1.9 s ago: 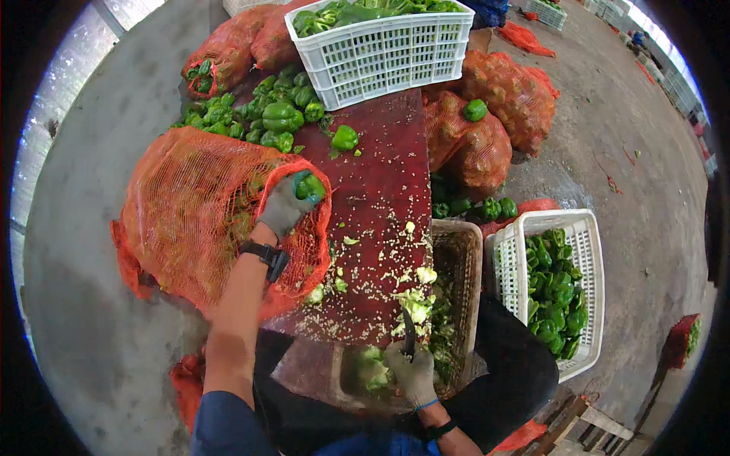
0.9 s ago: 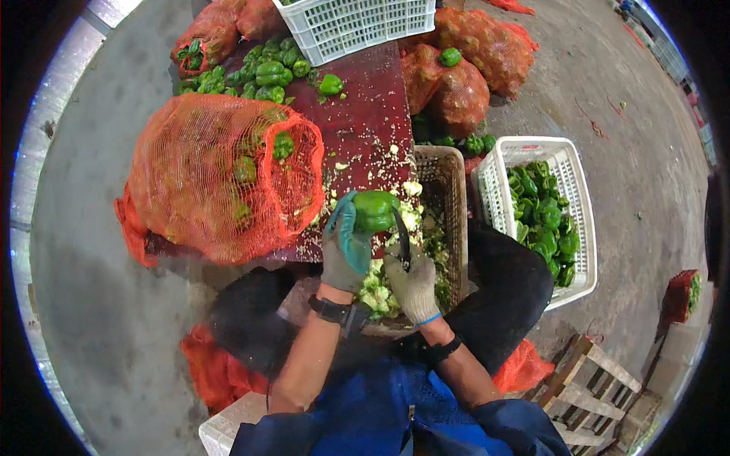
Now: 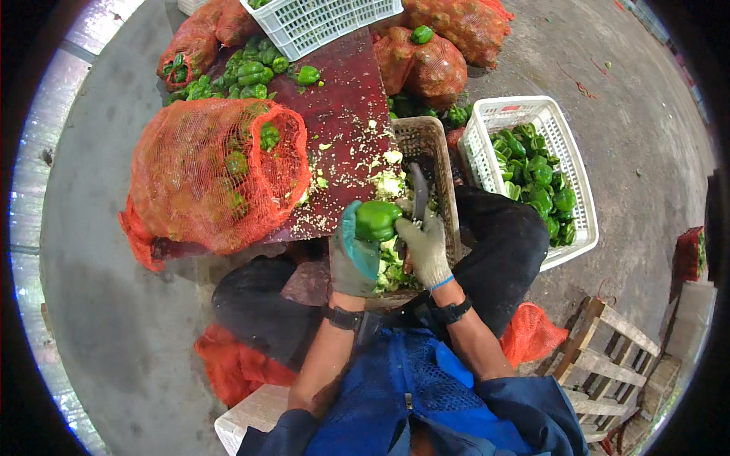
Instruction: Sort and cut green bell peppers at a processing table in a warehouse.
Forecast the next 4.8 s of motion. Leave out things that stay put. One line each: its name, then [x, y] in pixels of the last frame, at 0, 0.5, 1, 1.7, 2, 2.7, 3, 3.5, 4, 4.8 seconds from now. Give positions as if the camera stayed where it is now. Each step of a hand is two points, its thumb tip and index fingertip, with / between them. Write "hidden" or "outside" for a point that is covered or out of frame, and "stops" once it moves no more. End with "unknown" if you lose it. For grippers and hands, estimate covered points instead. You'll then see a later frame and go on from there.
curved knife: [419, 194] [376, 233] hidden hidden hidden hidden hidden hidden hidden hidden
green bell pepper: [378, 220] [357, 222] [336, 225] [344, 214] [346, 212] [339, 216] [341, 219] [338, 219] [333, 214] [337, 227]
green bell pepper half: hidden hidden hidden hidden hidden hidden hidden hidden [344, 196] [344, 174]
left hand: [364, 222]/[363, 204] [342, 223]/[345, 207] [320, 227]/[338, 212] [348, 216]/[331, 204] [351, 214]/[338, 209] [345, 220]/[315, 201] [335, 220]/[314, 206] [344, 218]/[322, 203] [318, 226]/[319, 210] [325, 231]/[333, 212]
right hand: [402, 218]/[399, 207] [379, 251]/[381, 239] [362, 246]/[363, 233] [360, 237]/[363, 229] [368, 236]/[366, 227] [363, 238]/[362, 228] [360, 241]/[360, 227] [364, 234]/[363, 213] [357, 230]/[365, 232] [348, 232]/[351, 212]

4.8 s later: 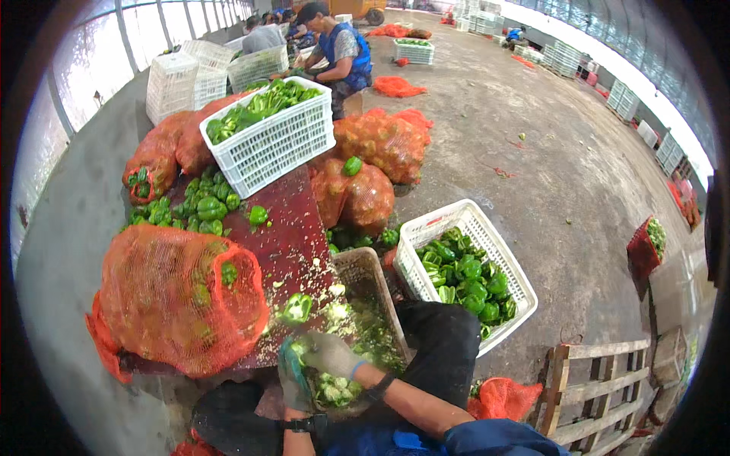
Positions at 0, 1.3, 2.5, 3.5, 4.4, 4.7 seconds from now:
curved knife: hidden hidden [335, 311] [324, 334] hidden hidden
green bell pepper: [298, 352] [311, 348] [295, 356] [300, 354] [267, 357] [333, 301]
green bell pepper half: [298, 308] [298, 308] [298, 308] [298, 308] [294, 318] [294, 326]
left hand: [288, 356]/[292, 340] [318, 348]/[311, 339] [275, 351]/[297, 339] [279, 352]/[296, 337] [254, 353]/[266, 335] [320, 306]/[321, 278]
right hand: [307, 355]/[307, 338] [311, 354]/[320, 335] [327, 332]/[325, 331] [315, 352]/[321, 355] [303, 331]/[296, 323] [305, 327]/[294, 322]

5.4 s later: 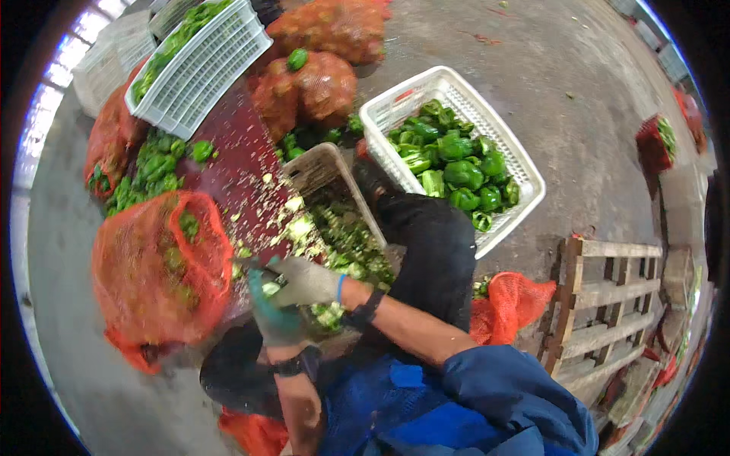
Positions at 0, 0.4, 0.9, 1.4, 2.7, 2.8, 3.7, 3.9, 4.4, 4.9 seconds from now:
curved knife: [267, 271] [280, 246] [312, 216] hidden [287, 222] [282, 224] [304, 246] [304, 244] hidden hidden
green bell pepper half: [269, 285] [270, 282] [272, 263] [297, 158] hidden hidden hidden hidden hidden hidden
green bell pepper with yellowish inside: [188, 225] [188, 225] [188, 225] [188, 225] [233, 242] [235, 246] [290, 248] [291, 247] [280, 249] [279, 256]
left hand: [273, 281]/[268, 261] [250, 280]/[256, 257] [280, 263]/[262, 244] [307, 163]/[295, 144] [225, 250]/[209, 234] [229, 255]/[214, 235] [302, 260]/[268, 237] [302, 262]/[268, 238] [292, 265]/[265, 245] [281, 258]/[266, 251]
right hand: [279, 300]/[279, 283] [277, 287]/[286, 282] [298, 232]/[309, 219] [320, 226]/[325, 224] [285, 255]/[283, 236] [282, 260]/[277, 237] [312, 259]/[315, 251] [311, 264]/[313, 253] [302, 265]/[311, 261] [303, 273]/[306, 268]

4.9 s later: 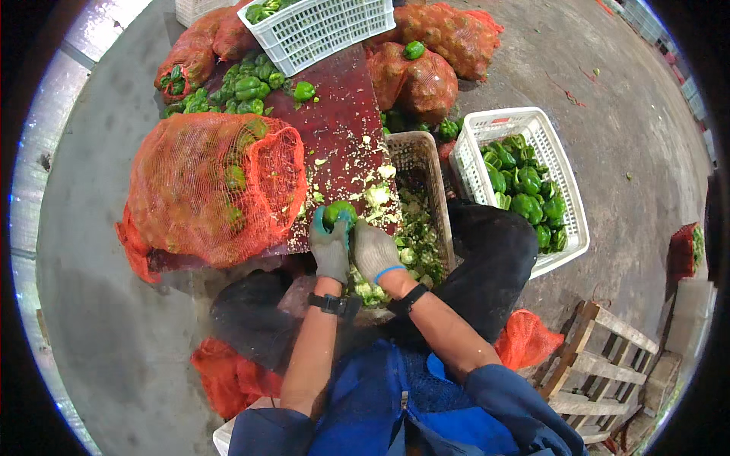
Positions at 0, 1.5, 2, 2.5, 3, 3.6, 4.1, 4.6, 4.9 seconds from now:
curved knife: hidden hidden [379, 189] hidden hidden hidden hidden [360, 211] [353, 210]
green bell pepper with yellowish inside: [339, 215] hidden [307, 235] [323, 240] [301, 258] [416, 174] hidden hidden hidden
yellowish green pepper half: hidden [350, 197] [350, 197] [350, 197] [333, 198] [338, 212] [342, 223] [333, 236] [342, 240]
right hand: [357, 239]/[361, 236] [308, 235]/[319, 230] [368, 204]/[372, 205] [332, 247]/[335, 237] [335, 207]/[346, 200] [347, 206]/[338, 204] [352, 233]/[352, 198] [348, 238]/[357, 217] [349, 238]/[356, 233]

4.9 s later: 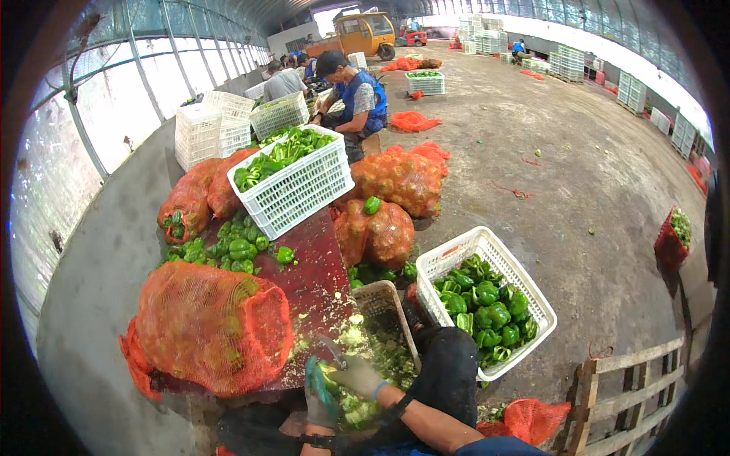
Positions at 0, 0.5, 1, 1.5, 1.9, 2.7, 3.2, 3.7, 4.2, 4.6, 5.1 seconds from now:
curved knife: [332, 352] [332, 352] [334, 355] [338, 345] [347, 338] [354, 336] [334, 367] [361, 335] [369, 334] [365, 333] [294, 325]
yellowish green pepper half: [326, 377] [327, 374] [328, 370] [328, 366] [311, 371] [324, 378] [329, 379] [310, 367] [375, 340] [437, 307] hidden
left hand: [314, 375]/[317, 362] [329, 370]/[324, 361] [324, 369]/[323, 358] [307, 364]/[313, 350] [288, 368]/[301, 354] [302, 371]/[320, 361] [315, 376]/[325, 362] [311, 362]/[305, 354] [389, 286]/[386, 273] [300, 324]/[289, 311] [219, 360]/[214, 351]
right hand: [331, 374]/[338, 371] [334, 375]/[337, 364] [334, 373]/[340, 355] [332, 364]/[342, 352] [341, 356]/[352, 354] [345, 352]/[356, 357] [333, 376]/[339, 374] [347, 350]/[353, 357] [361, 352]/[362, 355] [350, 349]/[353, 353] [290, 345]/[294, 348]

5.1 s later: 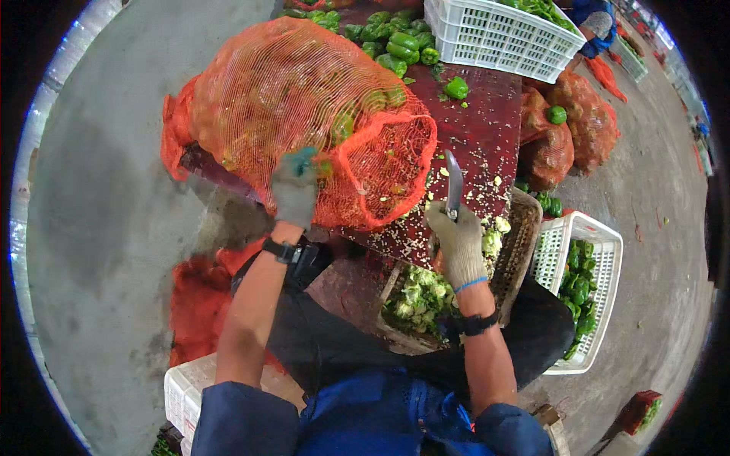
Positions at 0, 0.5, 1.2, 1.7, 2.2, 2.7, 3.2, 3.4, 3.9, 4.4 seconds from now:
curved knife: [453, 188] [352, 136] [403, 130] [449, 121] [444, 137] [355, 199] [413, 229] [449, 218] [464, 217] [463, 224]
orange mesh sack of peppers: [302, 123] [293, 114] [299, 117] [293, 114] [303, 115] [304, 117] [318, 112] [316, 112] [319, 110] [324, 114]
left hand: [307, 165]/[307, 150] [286, 206]/[281, 182] [253, 185]/[248, 177] [275, 179]/[275, 179] [263, 145]/[253, 145] [272, 154]/[275, 161] [388, 191]/[391, 156] [346, 169]/[340, 134] [316, 157]/[312, 136] [417, 185]/[399, 154]
right hand: [430, 208]/[430, 213] [339, 153]/[338, 158] [374, 172]/[377, 155] [421, 148]/[421, 138] [422, 169]/[418, 164] [345, 226]/[359, 214] [389, 240]/[385, 237] [421, 234]/[421, 230] [440, 230]/[441, 227] [442, 238]/[443, 235]

